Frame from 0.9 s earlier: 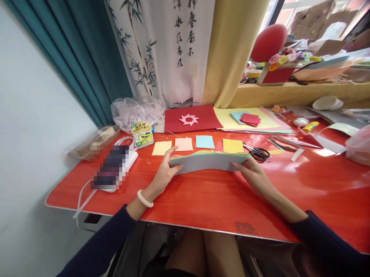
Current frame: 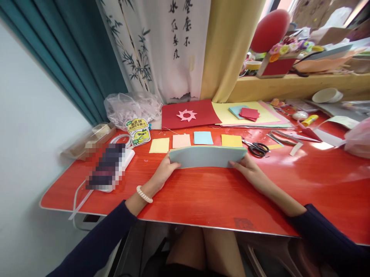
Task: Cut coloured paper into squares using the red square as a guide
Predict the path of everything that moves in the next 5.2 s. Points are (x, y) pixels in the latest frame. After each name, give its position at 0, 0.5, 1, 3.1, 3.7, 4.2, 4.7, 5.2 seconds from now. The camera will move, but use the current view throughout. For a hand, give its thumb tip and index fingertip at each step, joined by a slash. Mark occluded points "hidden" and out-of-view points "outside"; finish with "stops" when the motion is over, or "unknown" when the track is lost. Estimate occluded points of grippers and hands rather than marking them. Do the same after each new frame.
stack of paper strips with light blue top: (207, 157) (209, 164) (211, 168) (249, 178) (239, 175) (232, 168) (229, 171) (229, 170)
red paper square: hidden hidden hidden (242, 131) (209, 177) (202, 170) stops
left hand: (183, 163)/(184, 153) (186, 170)/(185, 161) (190, 175)/(188, 170) (227, 148)/(238, 139) (199, 173)/(195, 156) (196, 169)/(195, 163) (194, 172)/(193, 168) (197, 175)/(197, 163)
right hand: (229, 160)/(228, 153) (233, 166)/(231, 158) (242, 169)/(234, 165) (282, 174)/(275, 179) (270, 177)/(265, 176) (260, 177)/(255, 170) (253, 177)/(251, 181) (254, 178)/(251, 166)

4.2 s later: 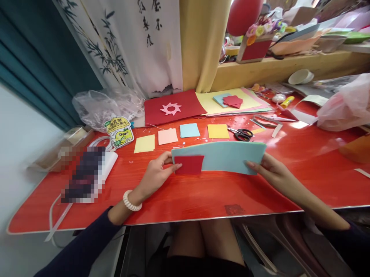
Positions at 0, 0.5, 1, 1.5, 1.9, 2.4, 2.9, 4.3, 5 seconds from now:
stack of paper strips with light blue top: (219, 158) (216, 161) (216, 160) (216, 161) (216, 160) (216, 160) (217, 162) (218, 165) (217, 165)
left hand: (182, 165)/(181, 158) (181, 167)/(181, 163) (185, 170)/(184, 158) (184, 170)/(184, 157) (182, 168)/(182, 156) (182, 169)/(184, 159) (185, 172)/(187, 161) (187, 177)/(192, 164) (187, 174)/(190, 162)
right hand: (245, 163)/(241, 157) (239, 164)/(238, 168) (240, 165)/(236, 153) (239, 167)/(233, 159) (239, 165)/(234, 160) (238, 167)/(238, 170) unknown

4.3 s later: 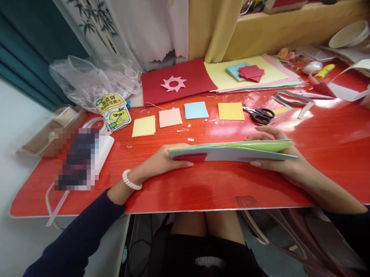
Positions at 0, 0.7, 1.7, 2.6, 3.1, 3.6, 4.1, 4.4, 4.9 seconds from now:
stack of paper strips with light blue top: (231, 152) (229, 152) (230, 153) (219, 136) (229, 133) (242, 139) (226, 156) stops
red paper square: (191, 158) (190, 157) (190, 157) (184, 149) (153, 127) (163, 145) stops
left hand: (194, 165)/(199, 150) (193, 161)/(196, 148) (190, 160)/(194, 155) (190, 156)/(191, 145) (163, 132)/(162, 131) (166, 135)/(156, 111) (184, 160)/(178, 153) (180, 163)/(178, 155) (184, 163)/(189, 156)
right hand: (251, 161)/(257, 130) (250, 157)/(250, 144) (249, 157)/(244, 154) (244, 137)/(240, 128) (255, 139)/(253, 130) (268, 149)/(274, 143) (252, 163)/(249, 158) (250, 163)/(249, 149) (251, 163)/(250, 153)

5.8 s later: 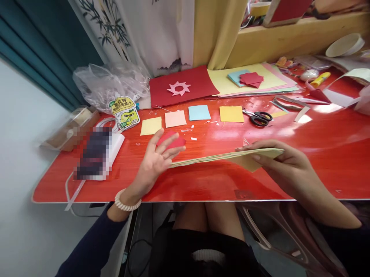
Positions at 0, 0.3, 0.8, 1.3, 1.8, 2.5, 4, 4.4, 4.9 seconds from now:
stack of paper strips with light blue top: (225, 158) (218, 155) (219, 157) (220, 158) (220, 158) (220, 158) (221, 157) (214, 152) (214, 153)
left hand: (167, 161)/(168, 130) (183, 165)/(176, 140) (184, 162)/(180, 153) (185, 164)/(180, 153) (182, 164)/(179, 152) (184, 163)/(182, 154) (180, 161)/(179, 147) (185, 160)/(184, 151) (185, 160)/(183, 153)
right hand: (251, 155)/(249, 147) (246, 158)/(245, 143) (244, 161)/(243, 148) (244, 159)/(249, 139) (243, 160)/(248, 143) (242, 160)/(241, 151) (245, 158)/(241, 155) (236, 156)/(230, 153) (237, 157)/(229, 153)

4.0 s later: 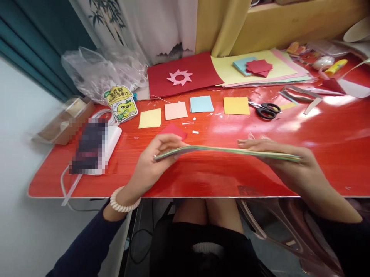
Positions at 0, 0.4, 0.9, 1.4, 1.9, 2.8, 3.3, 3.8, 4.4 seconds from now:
stack of paper strips with light blue top: (225, 152) (218, 147) (218, 147) (191, 168) (148, 177) (177, 169) (218, 153) stops
red paper square: (172, 132) (172, 132) (172, 132) (172, 132) (168, 138) (234, 141) (283, 143) stops
left hand: (181, 156)/(180, 141) (186, 155)/(185, 145) (186, 155)/(183, 147) (169, 181)/(167, 172) (127, 198)/(126, 190) (156, 181)/(160, 167) (199, 160)/(191, 145) (181, 156)/(177, 146) (182, 159)/(179, 151)
right hand: (252, 153)/(247, 150) (241, 151)/(234, 148) (242, 152)/(233, 148) (229, 156)/(228, 164) (168, 137)/(170, 126) unknown

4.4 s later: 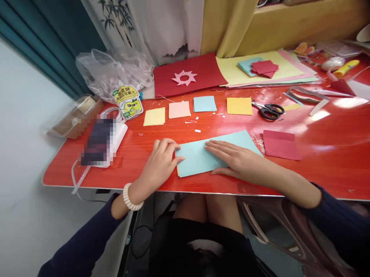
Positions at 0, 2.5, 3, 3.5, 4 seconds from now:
stack of paper strips with light blue top: (217, 153) (217, 178) (212, 175) (212, 160) (211, 160)
right hand: (213, 171)/(205, 148) (241, 185)/(222, 171) (217, 188)/(205, 171) (242, 154)/(241, 149) (244, 162)/(247, 153)

